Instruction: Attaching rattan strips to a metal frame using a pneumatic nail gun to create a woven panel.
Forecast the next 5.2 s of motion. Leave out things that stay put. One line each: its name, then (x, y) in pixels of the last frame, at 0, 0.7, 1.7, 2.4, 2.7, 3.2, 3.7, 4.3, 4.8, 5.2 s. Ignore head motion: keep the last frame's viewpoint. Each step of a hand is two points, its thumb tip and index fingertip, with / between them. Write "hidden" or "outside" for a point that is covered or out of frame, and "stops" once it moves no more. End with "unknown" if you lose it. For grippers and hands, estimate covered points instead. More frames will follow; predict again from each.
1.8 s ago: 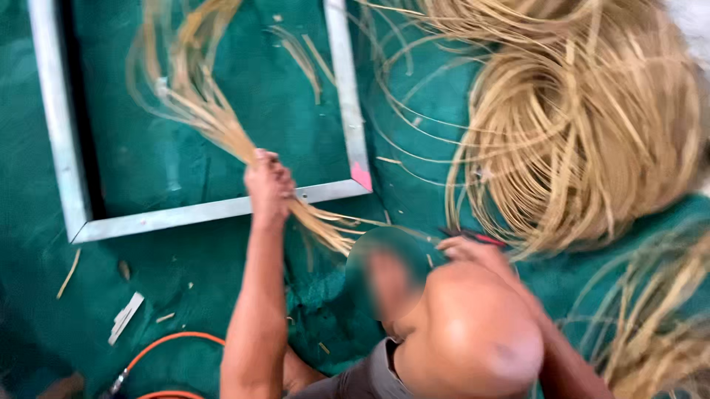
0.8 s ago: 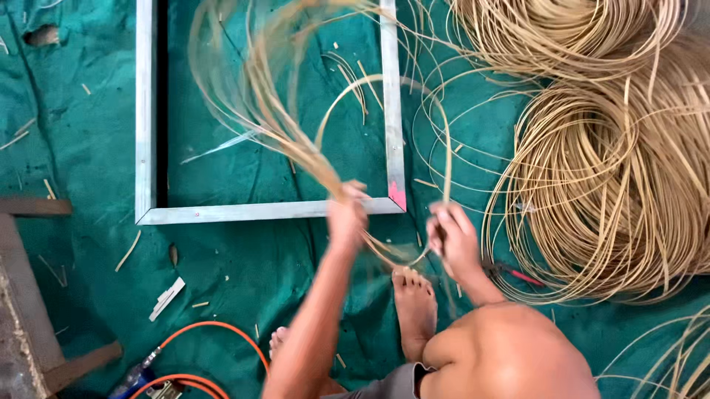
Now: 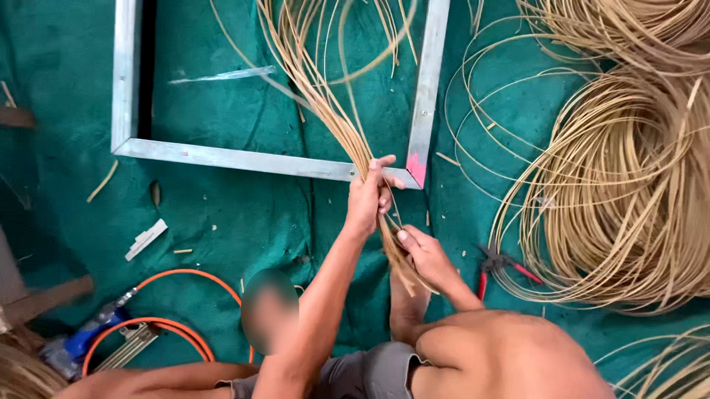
bundle of cut rattan strips: (338, 122) (354, 134) (330, 127) (306, 119) (305, 118) (320, 127) (339, 127) (357, 125) (353, 125) (353, 121)
left hand: (376, 160)/(395, 158) (414, 218)/(417, 226) (364, 154)/(380, 159) (339, 151)/(355, 153) (346, 154)/(363, 159) (361, 162)/(377, 165) (386, 158)/(404, 161) (401, 157)/(414, 159) (406, 166)/(415, 171) (411, 171)/(424, 177)
right hand: (401, 235)/(394, 232) (391, 184)/(390, 188) (410, 232)/(399, 228) (392, 230)/(391, 219) (485, 191)/(453, 181) (408, 204)/(395, 206) (448, 203)/(425, 171) (441, 204)/(434, 192) (490, 199)/(460, 180) (475, 199)/(442, 184)

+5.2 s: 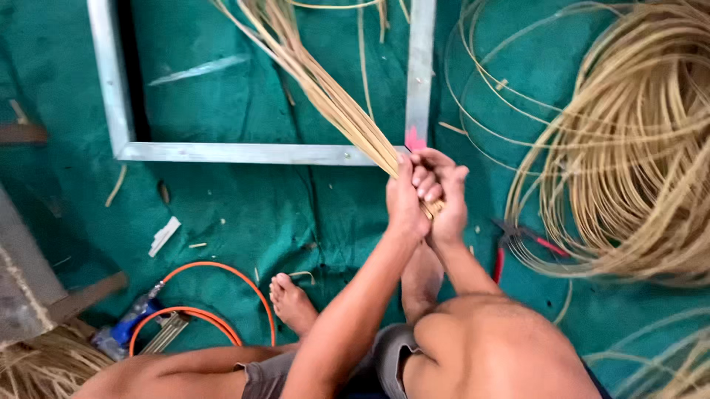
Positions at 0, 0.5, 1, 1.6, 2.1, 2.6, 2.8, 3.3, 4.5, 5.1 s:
bundle of cut rattan strips: (333, 105) (339, 66) (99, 176) outside (16, 196) (41, 161) (78, 122) (330, 27) (351, 116) (313, 115)
blue and grey pneumatic nail gun with orange hose: (128, 329) (128, 329) (128, 329) (139, 336) (149, 347) (181, 286) (214, 212) (476, 129) (526, 135) (526, 135)
left hand: (403, 153)/(418, 158) (406, 119)/(428, 138) (152, 235)/(172, 250) (5, 298)/outside (19, 286)/outside (19, 280)/(14, 296) (28, 280)/(29, 289) (104, 95)/(58, 88) (412, 201)/(418, 200) outside
right hand: (474, 178)/(438, 163) (434, 183)/(424, 149) (416, 173)/(403, 162) (138, 334)/(124, 327) (137, 360)/(145, 340) (182, 326)/(174, 306) (229, 267)/(214, 232) (466, 182)/(478, 134) (394, 223)/(389, 217) (440, 251)/(440, 235)

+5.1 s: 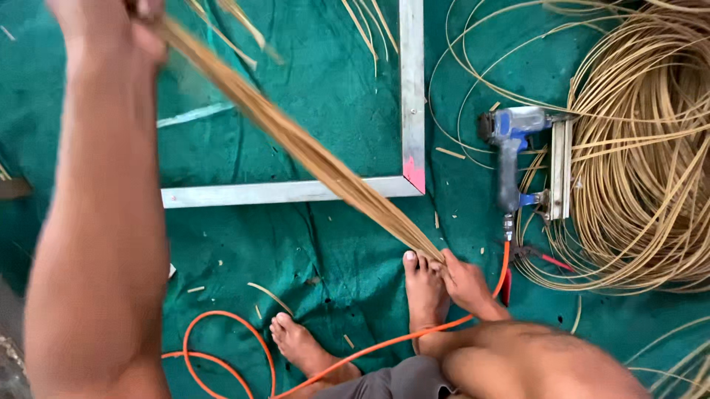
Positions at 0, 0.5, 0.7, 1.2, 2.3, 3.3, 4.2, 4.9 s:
bundle of cut rattan strips: (305, 150) (390, 90) (378, 112) (377, 145) (390, 152) (397, 134) (406, 122) (403, 123)
blue and grey pneumatic nail gun with orange hose: (521, 150) (521, 150) (521, 150) (521, 150) (521, 150) (521, 150) (485, 187) (443, 198)
left hand: outside (340, 90)/(335, 102) (405, 177)/(412, 174) (405, 207)/(400, 203) (409, 215)/(404, 208) (408, 182)/(397, 180) (403, 179)/(398, 167) (402, 177)/(394, 170)
right hand: (443, 271)/(442, 254) (399, 158)/(396, 172) (390, 187)/(392, 191) (399, 235)/(403, 227) (408, 231)/(406, 228) (436, 204)/(437, 192) (484, 225)/(486, 210) (443, 213)/(457, 201)

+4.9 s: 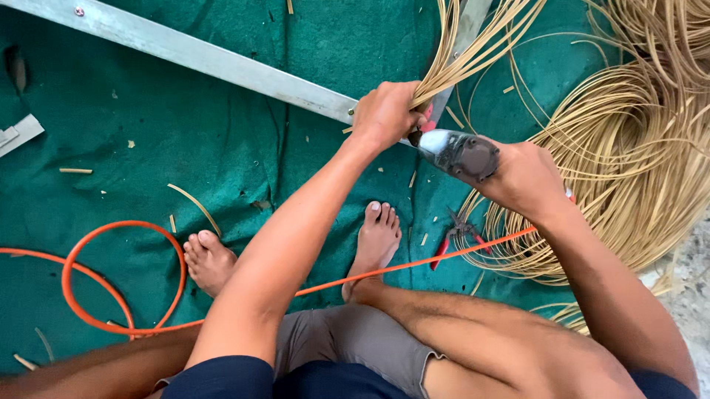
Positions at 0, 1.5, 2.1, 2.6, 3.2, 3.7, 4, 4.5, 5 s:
bundle of cut rattan strips: (455, 61) (425, 32) (438, 72) (440, 79) (443, 56) (450, 58) (453, 58) (448, 55) (446, 64)
blue and grey pneumatic nail gun with orange hose: (463, 157) (491, 144) (504, 152) (504, 152) (488, 143) (488, 164) (463, 155) (459, 150) (449, 153)
left hand: (422, 121)/(418, 109) (410, 104)/(416, 107) (434, 144)/(414, 147) (428, 161)/(416, 160) (417, 114)/(403, 106) (415, 114)/(411, 104) (416, 115)/(414, 104) (417, 117)/(412, 107) (414, 115)/(409, 108)
right hand: (465, 173)/(483, 165) (462, 161)/(498, 131) (417, 173)/(417, 165) (414, 174)/(409, 170) (452, 166)/(486, 151) (474, 179)/(487, 167) (456, 174)/(468, 164) (460, 171)/(479, 165) (450, 170)/(467, 161)

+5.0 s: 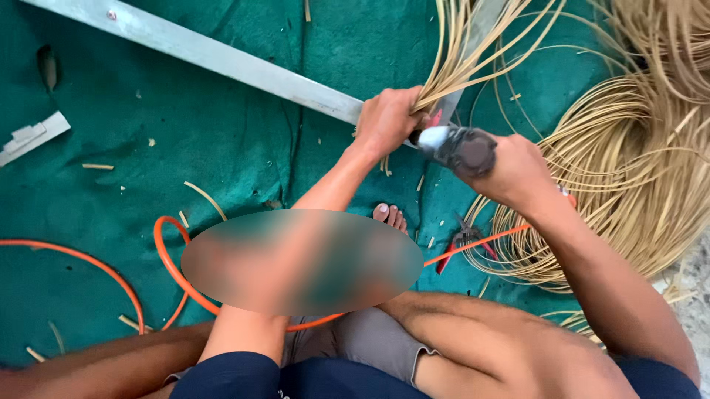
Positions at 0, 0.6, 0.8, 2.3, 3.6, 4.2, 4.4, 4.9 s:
bundle of cut rattan strips: (455, 67) (435, 19) (431, 39) (462, 59) (445, 71) (442, 70) (441, 73) (443, 78)
blue and grey pneumatic nail gun with orange hose: (457, 151) (522, 152) (517, 155) stops
left hand: (423, 115)/(418, 109) (420, 87)/(418, 100) (422, 120)/(429, 108) (451, 155)/(438, 158) (426, 137)/(428, 141) (431, 144)/(419, 141) (433, 148)/(422, 144) (438, 151)/(427, 147)
right hand: (458, 168)/(475, 160) (500, 167)/(526, 132) (475, 169)/(505, 145) (425, 164)/(419, 165) (433, 161)/(421, 169) (431, 159)/(419, 156) (422, 164)/(420, 163) (424, 166)/(420, 165)

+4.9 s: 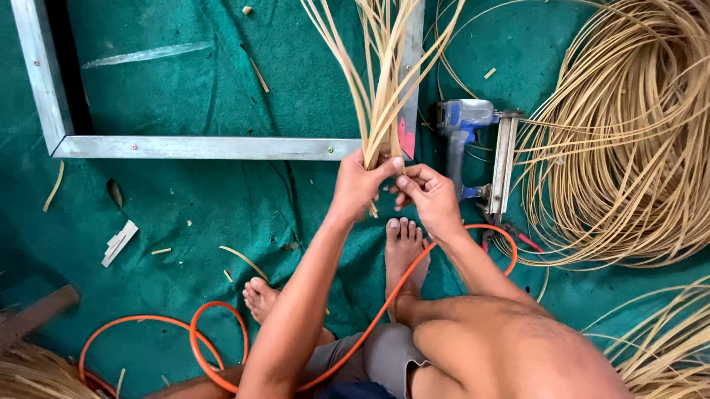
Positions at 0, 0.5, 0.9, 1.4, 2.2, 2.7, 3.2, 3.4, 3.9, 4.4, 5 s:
bundle of cut rattan strips: (383, 94) (393, 97) (390, 99) (375, 81) (382, 82) (382, 83) (379, 80) (378, 86) (381, 81) (381, 86) (292, 64)
blue and grey pneumatic nail gun with orange hose: (472, 141) (472, 141) (472, 141) (470, 141) (423, 161) (416, 158) (412, 145) (409, 146) (406, 141) (397, 149) (477, 175)
left hand: (401, 161)/(393, 160) (403, 164)/(396, 166) (400, 170)/(389, 170) (378, 132)/(359, 135) (371, 140)/(365, 136) (370, 137)/(365, 136) (370, 138)/(365, 138) (370, 139)/(363, 139) (370, 139)/(364, 142) (369, 138)/(362, 140) (248, 128)/(258, 126)
right hand: (398, 178)/(396, 177) (396, 179)/(393, 178) (392, 181)/(391, 182) (438, 166)/(465, 154) (416, 183)/(440, 170) (409, 170)/(427, 157) (401, 168)/(429, 155) (401, 169)/(430, 154) (395, 173)/(423, 160) (389, 175)/(417, 157) (454, 197)/(470, 168)

